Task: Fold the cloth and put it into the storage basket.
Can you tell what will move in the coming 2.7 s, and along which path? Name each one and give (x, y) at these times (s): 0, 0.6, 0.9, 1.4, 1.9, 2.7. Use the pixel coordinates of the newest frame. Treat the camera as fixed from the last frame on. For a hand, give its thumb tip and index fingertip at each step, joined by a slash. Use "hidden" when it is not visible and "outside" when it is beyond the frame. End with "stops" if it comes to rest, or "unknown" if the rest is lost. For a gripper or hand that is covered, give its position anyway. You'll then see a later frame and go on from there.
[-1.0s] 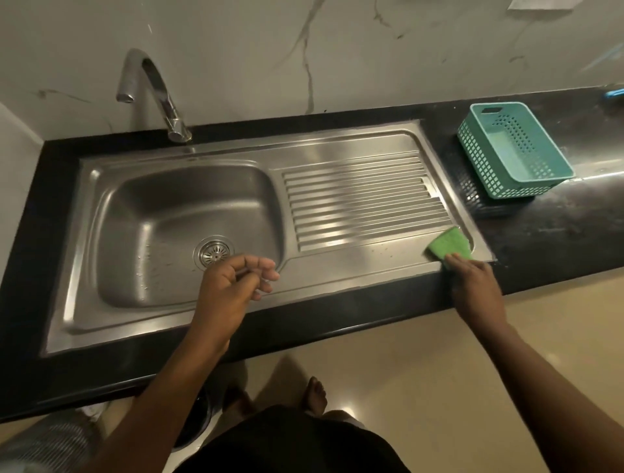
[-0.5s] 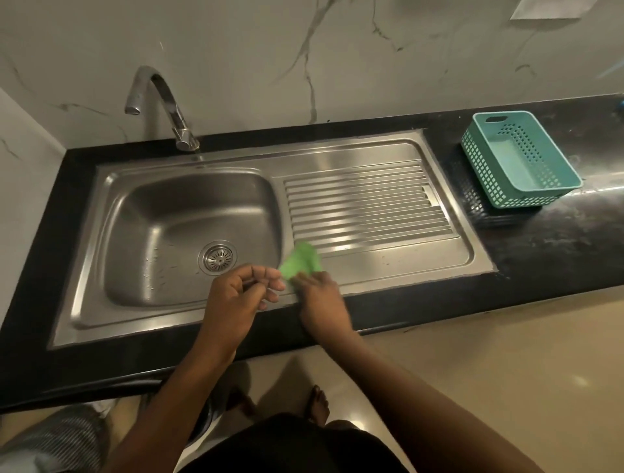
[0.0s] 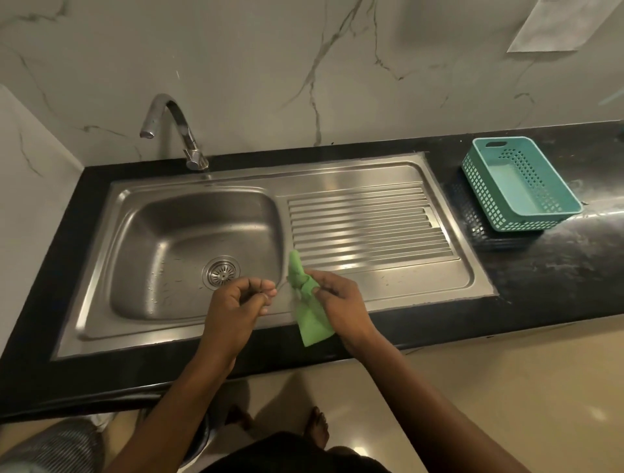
green cloth: (309, 304) (322, 275) (367, 277) (480, 297) (545, 269) (550, 170)
left hand: (264, 295)/(273, 288) (321, 270)/(326, 261) (356, 276)/(368, 256) (464, 287)/(469, 278) (525, 273)/(522, 246) (558, 207)/(546, 200)
right hand: (319, 291)/(304, 274) (328, 278)/(344, 252) (368, 280)/(364, 275) (496, 294)/(487, 274) (562, 260)/(561, 227) (566, 161)/(550, 145)

